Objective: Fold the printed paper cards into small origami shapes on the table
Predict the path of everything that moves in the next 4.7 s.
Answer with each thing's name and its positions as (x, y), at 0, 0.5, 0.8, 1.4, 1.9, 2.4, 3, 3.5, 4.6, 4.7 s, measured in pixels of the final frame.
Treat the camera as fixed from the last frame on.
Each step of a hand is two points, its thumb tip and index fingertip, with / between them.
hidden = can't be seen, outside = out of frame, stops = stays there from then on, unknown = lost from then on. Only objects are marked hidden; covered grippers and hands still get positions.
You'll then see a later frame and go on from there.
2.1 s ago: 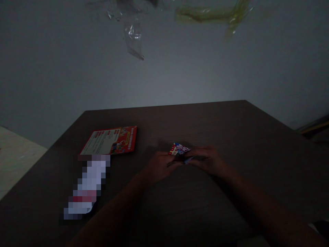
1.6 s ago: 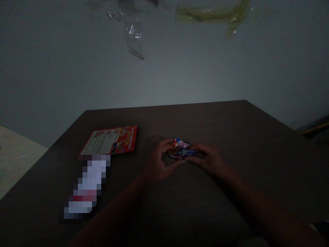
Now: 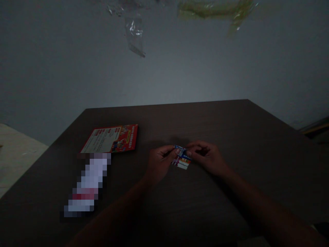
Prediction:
blue printed folded paper: (181, 157) (182, 159) (182, 159) (180, 157) (179, 156) (180, 158) (181, 161) (188, 161) stops
left hand: (179, 151)/(181, 151) (180, 152)/(183, 153) (180, 151)/(183, 153) (176, 148)/(179, 151) (175, 147)/(178, 149) (176, 148)/(178, 150) (175, 149)/(177, 155) (179, 158)/(178, 166) stops

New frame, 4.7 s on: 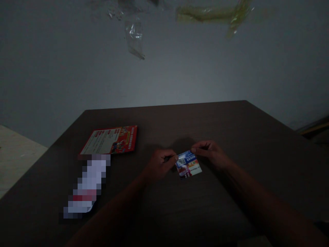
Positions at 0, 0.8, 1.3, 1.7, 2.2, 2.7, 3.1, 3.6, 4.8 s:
blue printed folded paper: (188, 164) (188, 159) (187, 160) (188, 159) (186, 156) (188, 161) (188, 162) (191, 166) (187, 164)
right hand: (192, 151)/(191, 152) (191, 146)/(188, 149) (191, 146)/(189, 150) (191, 145)/(189, 148) (193, 146)/(187, 147) (191, 147)/(192, 156) (188, 150)/(186, 154) (186, 155)/(186, 159) (189, 150)/(188, 158)

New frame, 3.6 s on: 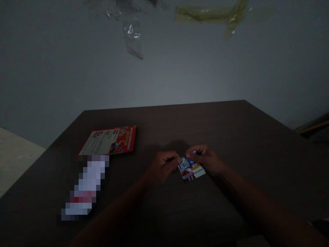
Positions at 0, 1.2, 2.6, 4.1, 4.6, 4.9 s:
blue printed folded paper: (191, 167) (186, 164) (185, 160) (186, 163) (188, 168) (189, 170)
left hand: (182, 159)/(178, 169) (177, 156)/(175, 164) (175, 151)/(174, 160) (181, 161)/(176, 170) (183, 163)/(180, 171) (185, 164)/(182, 173)
right hand: (186, 156)/(185, 159) (188, 150)/(187, 158) (184, 160)/(178, 156) (182, 167)/(183, 160) (183, 157)/(185, 161) (183, 158)/(184, 162)

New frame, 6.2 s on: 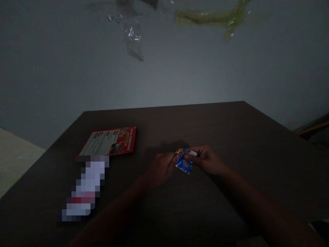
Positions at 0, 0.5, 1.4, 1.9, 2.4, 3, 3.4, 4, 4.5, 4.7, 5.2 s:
blue printed folded paper: (185, 160) (183, 158) (182, 157) (183, 157) (183, 157) (185, 162) (183, 164) (182, 161) (181, 165) stops
right hand: (185, 157)/(184, 161) (186, 153)/(183, 154) (187, 151)/(184, 150) (183, 156)/(183, 156) (184, 157)/(184, 157) (184, 162)/(184, 163) (182, 166)/(184, 167) (181, 161)/(179, 161) (182, 162)/(182, 164) (182, 164)/(182, 165) (182, 160)/(183, 164)

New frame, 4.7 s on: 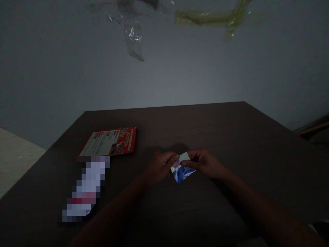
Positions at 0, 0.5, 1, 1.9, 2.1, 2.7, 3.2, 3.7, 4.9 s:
blue printed folded paper: (182, 167) (183, 167) (182, 169) (182, 170) (182, 170) (185, 162) (184, 162) (184, 162) (179, 161)
left hand: (179, 157)/(179, 165) (179, 157)/(180, 161) (177, 153)/(178, 157) (178, 152)/(179, 158) (178, 153)/(179, 157) (188, 181)/(186, 159) (186, 176)/(185, 162) (181, 170)/(184, 166) (173, 165)/(175, 164)
right hand: (182, 164)/(182, 166) (182, 160)/(184, 164) (182, 157)/(182, 163) (182, 157)/(181, 161) (182, 156)/(180, 161) (184, 150)/(185, 157) (183, 151)/(184, 158) (183, 151)/(185, 159) (188, 164)/(185, 166)

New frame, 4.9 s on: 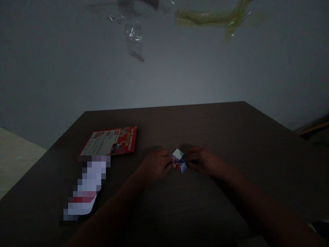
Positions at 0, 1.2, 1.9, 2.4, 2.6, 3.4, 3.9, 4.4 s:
left hand: (173, 164)/(175, 163) (171, 161)/(169, 161) (171, 162)/(169, 161) (174, 165)/(171, 163) (175, 165)/(173, 162) (182, 169)/(180, 150) (183, 172)/(180, 149) (183, 172)/(180, 146)
right hand: (188, 164)/(185, 166) (188, 160)/(185, 161) (188, 161)/(185, 161) (187, 165)/(184, 162) (187, 164)/(184, 162) (185, 166)/(184, 163) (185, 167)/(180, 161) (191, 168)/(183, 160)

